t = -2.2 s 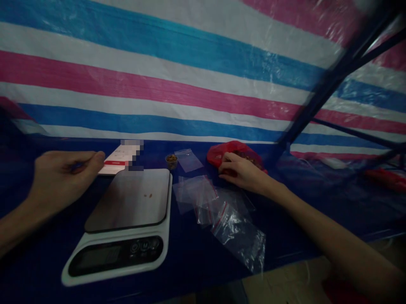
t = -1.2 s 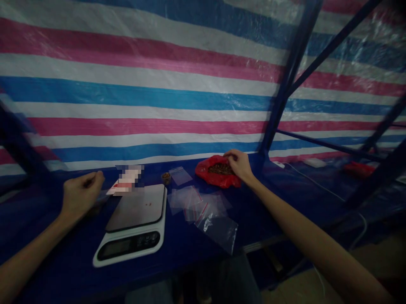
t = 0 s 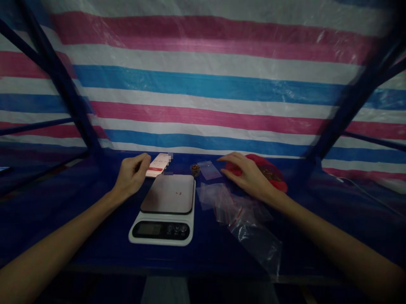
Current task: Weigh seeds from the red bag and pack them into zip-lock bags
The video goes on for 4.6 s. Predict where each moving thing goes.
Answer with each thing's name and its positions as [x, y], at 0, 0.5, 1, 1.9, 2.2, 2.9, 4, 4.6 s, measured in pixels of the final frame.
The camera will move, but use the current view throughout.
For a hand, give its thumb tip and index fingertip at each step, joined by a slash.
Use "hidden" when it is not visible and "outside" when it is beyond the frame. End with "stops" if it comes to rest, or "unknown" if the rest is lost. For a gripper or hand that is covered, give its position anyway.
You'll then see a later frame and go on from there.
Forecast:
small clear zip-lock bag: hidden hidden hidden hidden hidden [221, 196] [213, 183] [206, 197]
left hand: [149, 157]/[141, 172] [150, 166]/[155, 161] [156, 181]/[160, 166] [171, 205]/[166, 155] [164, 149]/[167, 137] [155, 155]/[157, 142] [205, 180]/[219, 166] [203, 191]/[211, 180]
right hand: [224, 168]/[217, 159] [190, 168]/[186, 153] [191, 176]/[189, 155] [220, 166]/[211, 163] [225, 167]/[216, 167] [222, 183]/[231, 181] [219, 182]/[214, 178] [208, 205]/[198, 205]

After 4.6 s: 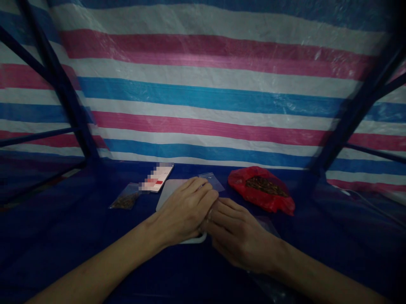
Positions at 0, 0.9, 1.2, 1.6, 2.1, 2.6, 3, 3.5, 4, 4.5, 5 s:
small clear measuring cup: hidden [201, 178] [198, 180] [194, 180] [214, 181] hidden hidden hidden hidden hidden [223, 189]
small clear zip-lock bag: [209, 215] [188, 192] [189, 195] [188, 191] [179, 184] [188, 196] [198, 190] [201, 193] [198, 200] [199, 198] [132, 167]
left hand: [207, 211]/[216, 199] [185, 182]/[188, 178] [190, 186]/[190, 181] [193, 186]/[195, 179] [186, 166]/[184, 165] [199, 178]/[194, 175] [195, 174]/[196, 178] [197, 176]/[197, 180] [202, 183]/[199, 186] [200, 181]/[197, 186] [142, 153]/[138, 156]
right hand: [213, 229]/[202, 229] [194, 186]/[194, 170] [190, 189]/[195, 177] [194, 181]/[188, 169] [210, 177]/[212, 173] [196, 183]/[198, 189] [205, 176]/[203, 182] [207, 176]/[208, 185] [200, 185]/[202, 192] [200, 182]/[204, 189] [251, 157]/[244, 157]

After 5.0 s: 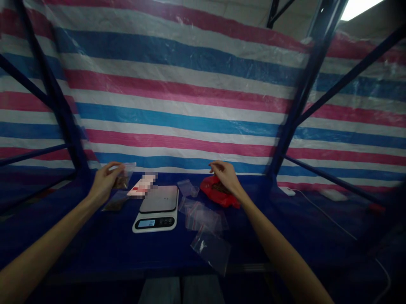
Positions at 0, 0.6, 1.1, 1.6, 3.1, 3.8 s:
small clear zip-lock bag: [123, 177] [118, 198] stops
left hand: [130, 166]/[127, 167] [130, 165]/[129, 159] [143, 172]/[146, 164] unknown
right hand: [211, 167]/[208, 167] [219, 186]/[215, 185] [217, 178]/[216, 177] [217, 173]/[219, 172] [195, 185]/[193, 181] [182, 205]/[178, 195]

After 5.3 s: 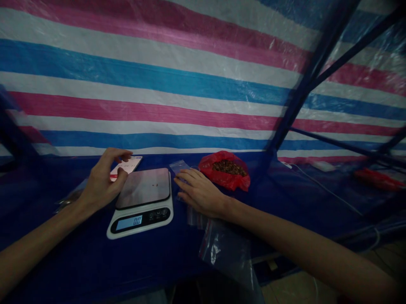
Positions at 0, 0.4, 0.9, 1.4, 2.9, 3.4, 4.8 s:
left hand: [123, 166]/[131, 155] [121, 166]/[128, 152] [117, 167]/[125, 150] [119, 166]/[126, 152] [127, 170]/[135, 168] stops
right hand: [179, 194]/[174, 182] [201, 163]/[193, 164] [219, 160]/[219, 164] [215, 156]/[213, 156] [222, 164]/[219, 166] [197, 166]/[193, 169] [202, 164]/[199, 165]

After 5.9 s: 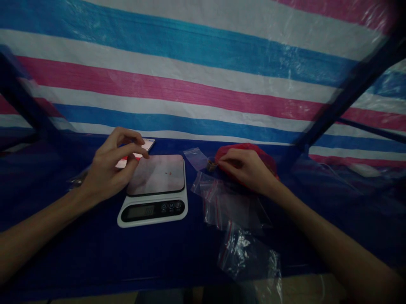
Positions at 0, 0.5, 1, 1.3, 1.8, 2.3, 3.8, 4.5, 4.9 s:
left hand: [136, 155]/[149, 158] [137, 155]/[149, 160] [131, 149]/[143, 153] [132, 148]/[143, 152] [139, 155]/[150, 155] [140, 153]/[149, 159] [139, 153]/[142, 155] [131, 156]/[142, 151] [135, 159]/[147, 155]
right hand: [222, 163]/[220, 167] [246, 155]/[244, 155] [246, 153]/[243, 155] [230, 152]/[227, 151] [214, 157]/[208, 153] [213, 156]/[206, 151] [232, 147]/[222, 146] [241, 156]/[236, 156] [218, 153]/[215, 151]

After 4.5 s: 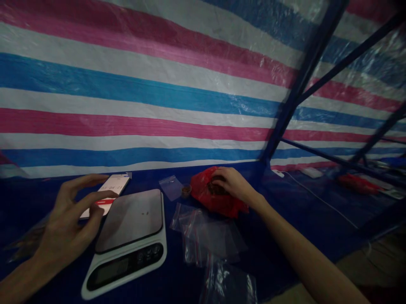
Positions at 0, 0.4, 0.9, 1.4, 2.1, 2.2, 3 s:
small clear measuring cup: [186, 192] [186, 192] [186, 192] [186, 192] [186, 192] [186, 192] [164, 188]
left hand: [101, 206]/[114, 197] [105, 209]/[120, 202] [109, 210]/[124, 205] [109, 209]/[123, 207] [104, 200]/[118, 203] [104, 200]/[118, 204] [100, 203]/[115, 206]
right hand: [214, 181]/[210, 181] [193, 183]/[190, 181] [189, 183]/[183, 177] [193, 194]/[191, 192] [190, 186]/[186, 186] [187, 187]/[182, 186] [168, 184]/[166, 188]

